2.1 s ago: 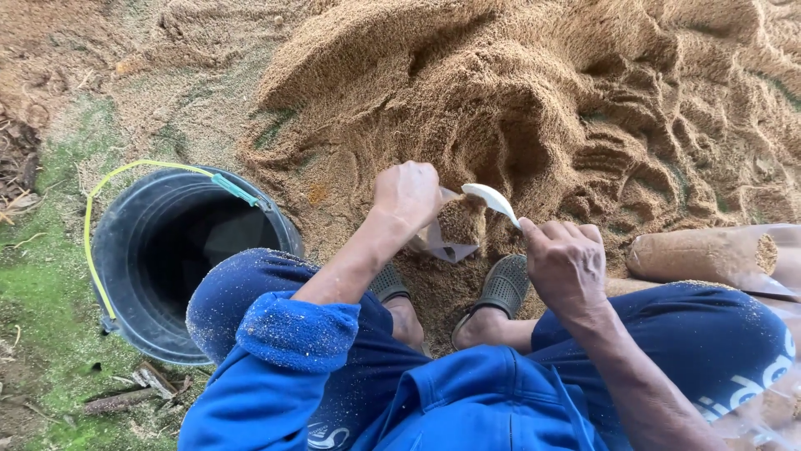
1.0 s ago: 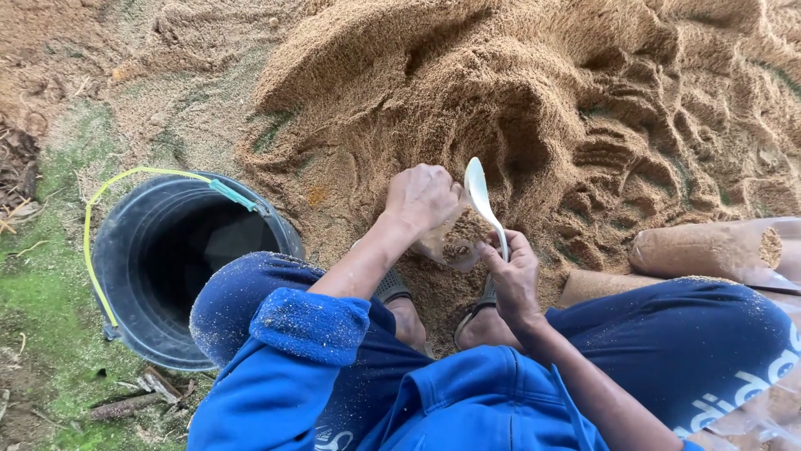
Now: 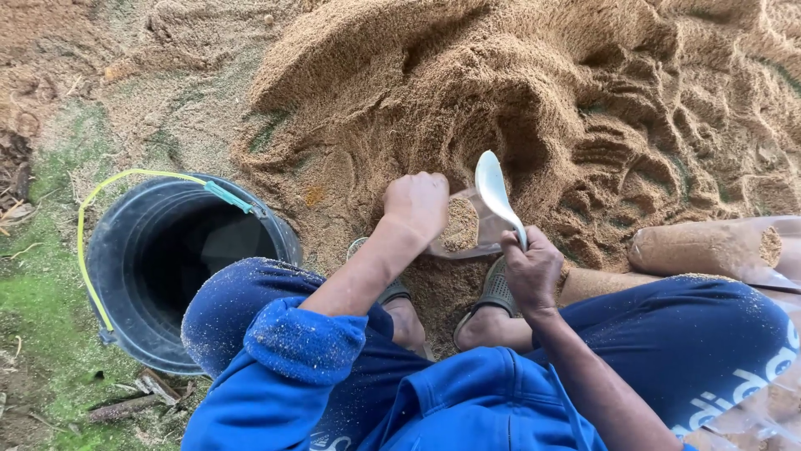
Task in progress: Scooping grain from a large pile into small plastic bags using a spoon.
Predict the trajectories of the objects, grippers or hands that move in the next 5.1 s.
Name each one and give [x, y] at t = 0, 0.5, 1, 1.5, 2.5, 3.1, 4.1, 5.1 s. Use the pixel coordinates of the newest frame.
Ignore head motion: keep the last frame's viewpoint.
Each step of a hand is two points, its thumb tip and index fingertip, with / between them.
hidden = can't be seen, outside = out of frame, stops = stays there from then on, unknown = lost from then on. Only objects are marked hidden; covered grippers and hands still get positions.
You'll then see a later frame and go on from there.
white plastic spoon: [497, 195] [490, 192] [490, 186] [510, 179] [497, 155] [523, 185] [541, 158] [488, 160]
left hand: [433, 205]/[429, 211] [430, 215]/[427, 221] [426, 228]/[419, 233] [419, 224]/[416, 230] [427, 216]/[423, 226] [437, 209]/[421, 216] [415, 214]/[411, 218] [414, 213]/[414, 222]
right hand: [506, 237]/[505, 246] [508, 228]/[507, 241] [510, 216]/[508, 229] [527, 200]/[524, 205] [515, 173]/[510, 174] [552, 210]/[544, 207] [563, 190]/[560, 189] [500, 177]/[498, 173]

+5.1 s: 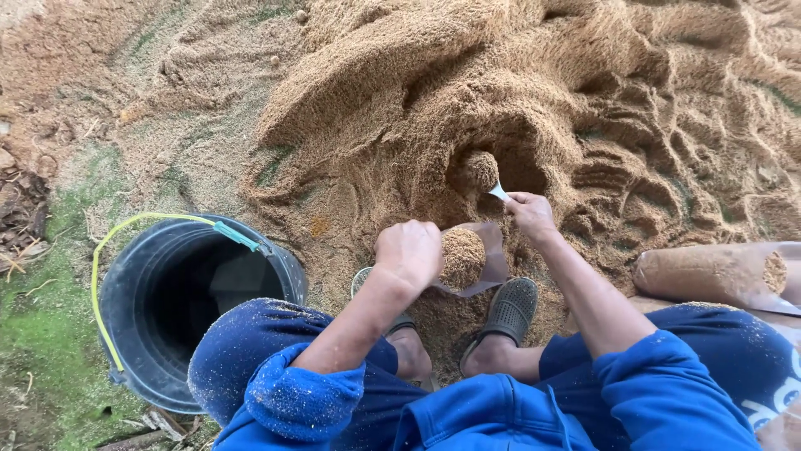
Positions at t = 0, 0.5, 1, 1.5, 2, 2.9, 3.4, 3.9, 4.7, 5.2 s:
white plastic spoon: [492, 184] [535, 188] [494, 231] [473, 254] [533, 185] [491, 191] [532, 199] [487, 239] [488, 250] [539, 190]
left hand: [421, 247]/[421, 255] [430, 239]/[426, 245] [434, 237]/[420, 240] [431, 237]/[419, 241] [426, 247]/[418, 248] [423, 242]/[418, 248] [429, 236]/[421, 238] [434, 235]/[417, 237] [437, 248]/[421, 248] [426, 245]/[417, 247]
right hand: [505, 201]/[503, 196] [559, 208]/[553, 201] [538, 262]/[531, 261] [511, 269]/[507, 270] [569, 207]/[567, 203] [508, 205]/[506, 199] [562, 220]/[556, 206] [533, 267]/[521, 263] [536, 256]/[529, 265] [558, 207]/[558, 204]

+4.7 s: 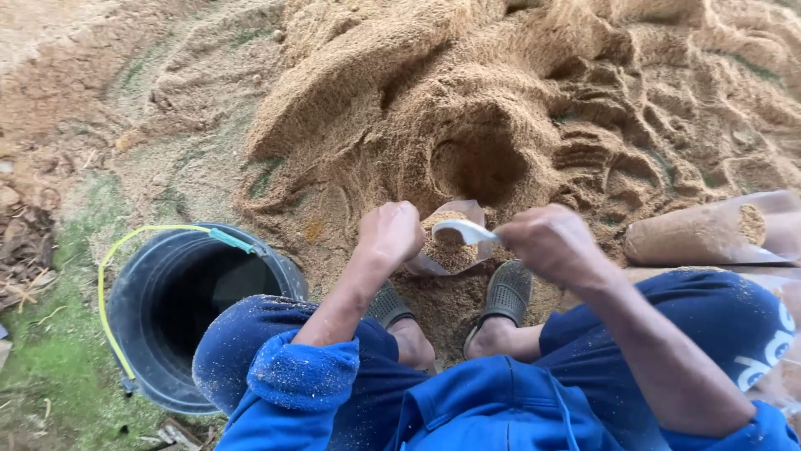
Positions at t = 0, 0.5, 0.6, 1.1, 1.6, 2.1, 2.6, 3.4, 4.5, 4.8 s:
white plastic spoon: [467, 231] [519, 172] [519, 175] [467, 185] [499, 175] [477, 212] [454, 238] [505, 167] [509, 168] [496, 208]
right hand: [512, 229]/[507, 239] [539, 186]/[539, 183] [533, 187]/[535, 184] [476, 197]/[477, 189] [523, 187]/[520, 176] [518, 228]/[508, 222] [502, 250]/[492, 247] [526, 179]/[526, 181] [541, 184]/[534, 168] [530, 217]/[523, 209]

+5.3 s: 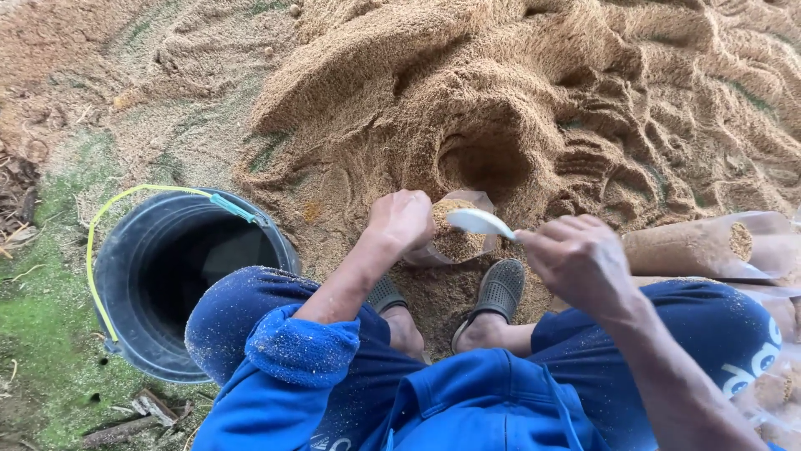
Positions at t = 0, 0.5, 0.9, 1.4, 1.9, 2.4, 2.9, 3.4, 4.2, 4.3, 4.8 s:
white plastic spoon: [482, 222] [471, 216] [483, 213] [482, 201] [481, 179] [438, 192] [471, 138] [708, 82] [650, 214] [653, 213] [648, 225]
clear plastic bag of grain: [458, 233] [456, 231] [455, 232] [455, 230] [453, 228] [444, 227] [474, 200] [678, 167] [624, 250] [624, 250] [624, 257]
left hand: [420, 222]/[414, 226] [421, 223]/[417, 229] [419, 223]/[412, 226] [424, 223]/[408, 229] [423, 232]/[402, 230] [411, 236]/[394, 246] [440, 213]/[429, 229] [634, 188]/[624, 188] [607, 254]/[593, 251] [608, 253]/[590, 249] [638, 260]/[589, 250]
right hand: [527, 240]/[525, 240] [514, 235]/[513, 238] [525, 237]/[526, 234] [523, 233]/[524, 223] [502, 222]/[505, 210] [469, 210]/[479, 208] [520, 180]/[507, 180] [732, 132]/[727, 149] [654, 245]/[652, 260] [657, 247]/[654, 262] [655, 253]/[658, 261]

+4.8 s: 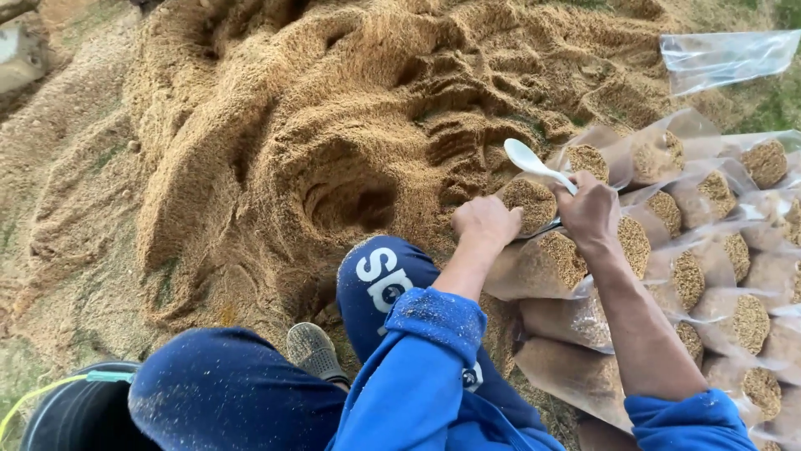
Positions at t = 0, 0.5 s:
left hand: [524, 210]/[488, 218] [506, 200]/[500, 215]
right hand: [553, 185]/[563, 189] [569, 190]/[572, 201]

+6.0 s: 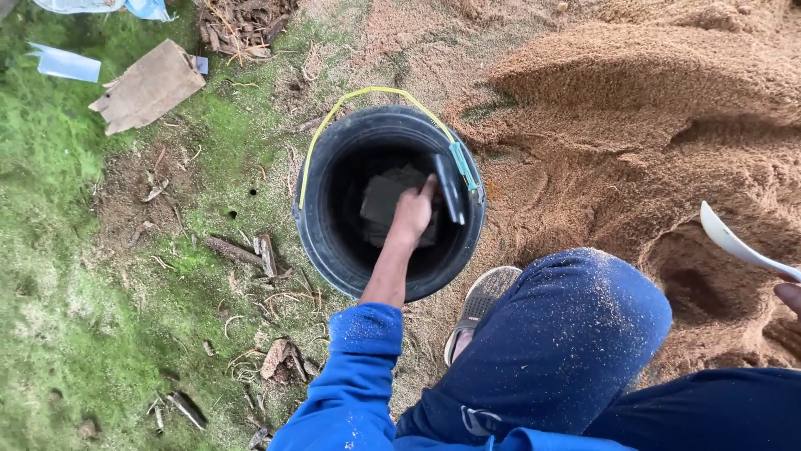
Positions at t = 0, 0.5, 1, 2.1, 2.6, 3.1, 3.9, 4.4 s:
white plastic spoon: hidden hidden [729, 254] [751, 313] [753, 294] [751, 300] [744, 319] [784, 325]
empty clear plastic bag: hidden hidden hidden hidden hidden [426, 178] [703, 342] [740, 309]
left hand: [435, 176]/[438, 197] [418, 210]/[386, 191] [426, 161]/[431, 167] [437, 182]/[431, 168] [422, 173]/[425, 174] [414, 188]/[433, 197] [724, 365]/[715, 354] [702, 324]/[723, 313]

